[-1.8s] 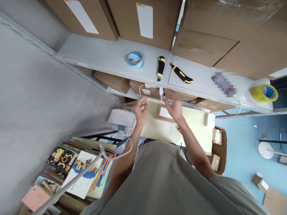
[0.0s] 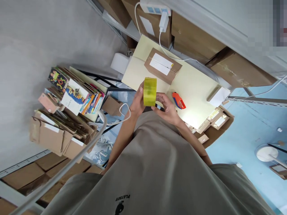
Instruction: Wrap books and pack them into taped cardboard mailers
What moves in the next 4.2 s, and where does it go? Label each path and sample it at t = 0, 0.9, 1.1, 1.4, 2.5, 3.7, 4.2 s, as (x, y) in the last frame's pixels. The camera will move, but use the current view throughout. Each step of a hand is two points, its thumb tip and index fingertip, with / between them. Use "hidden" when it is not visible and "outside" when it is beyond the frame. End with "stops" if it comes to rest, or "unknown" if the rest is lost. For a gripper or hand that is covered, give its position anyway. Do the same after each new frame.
yellow packing tape roll: (150, 92) (126, 111) (120, 125) (98, 153) (79, 178) (103, 101) (72, 65)
left hand: (140, 86)/(152, 86) (134, 118)/(133, 94) (132, 128)/(125, 100) (125, 147)/(106, 125) (110, 168)/(80, 160) (126, 116)/(107, 86) (108, 94)/(96, 60)
right hand: (148, 109)/(150, 97) (136, 127)/(138, 114) (125, 128)/(129, 117) (111, 151)/(118, 139) (96, 172)/(100, 162) (115, 108)/(121, 103) (97, 81)/(107, 80)

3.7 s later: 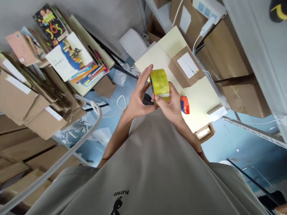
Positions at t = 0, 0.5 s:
yellow packing tape roll: (160, 84) (153, 55)
left hand: (160, 107)/(152, 69) (148, 77)/(149, 35)
right hand: (152, 95)/(157, 92) (142, 58)/(151, 62)

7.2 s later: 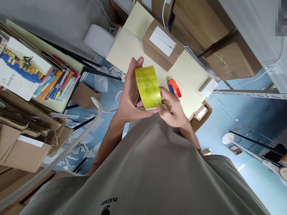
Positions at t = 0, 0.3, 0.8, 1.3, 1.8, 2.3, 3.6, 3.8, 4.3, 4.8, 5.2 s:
yellow packing tape roll: (148, 87) (152, 84) (145, 81) (155, 78) (156, 72) (157, 70) (160, 72) (162, 73) (163, 74) (157, 69) (152, 67)
left hand: (155, 116)/(134, 60) (156, 117)/(141, 65) (154, 109)/(124, 60) (156, 104)/(138, 61) (159, 102)/(139, 58) (161, 99)/(140, 55) (167, 98)/(148, 56) (167, 101)/(149, 58) (167, 101)/(150, 58) (165, 97)/(141, 54) (164, 94)/(136, 51)

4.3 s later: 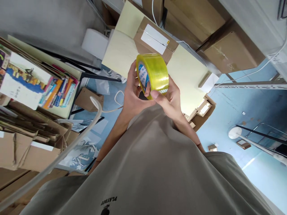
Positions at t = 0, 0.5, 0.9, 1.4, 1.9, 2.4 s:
yellow packing tape roll: (152, 76) (145, 72) (139, 71) stops
left hand: (160, 104)/(138, 61) (157, 99)/(128, 58) (156, 97)/(121, 56) (156, 97)/(120, 56) stops
right hand: (141, 96)/(144, 76) (149, 89)/(159, 66) (151, 89)/(155, 64) (152, 89)/(154, 63) (148, 89)/(156, 62) (150, 88)/(153, 62)

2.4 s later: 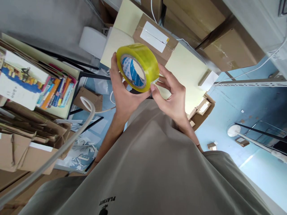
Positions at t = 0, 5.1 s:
left hand: (155, 96)/(117, 53) (154, 90)/(121, 57)
right hand: (151, 86)/(153, 59) (156, 88)/(153, 89)

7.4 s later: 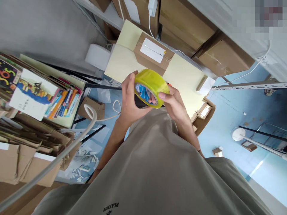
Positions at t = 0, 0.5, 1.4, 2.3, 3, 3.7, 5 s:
yellow packing tape roll: (151, 88) (149, 86) (154, 87) (153, 91) (152, 92) (151, 96) (158, 98)
left hand: (158, 106)/(135, 72) (161, 110)/(130, 69) (162, 108)/(139, 68) (159, 112)/(140, 71) (155, 116)/(141, 73) (154, 120)/(147, 75) (153, 126)/(155, 77)
right hand: (153, 91)/(149, 96) (145, 90)/(147, 92) (149, 93)/(152, 94) (149, 97)/(149, 97) (156, 103)/(156, 81) (160, 100)/(159, 101) (169, 106)/(161, 109)

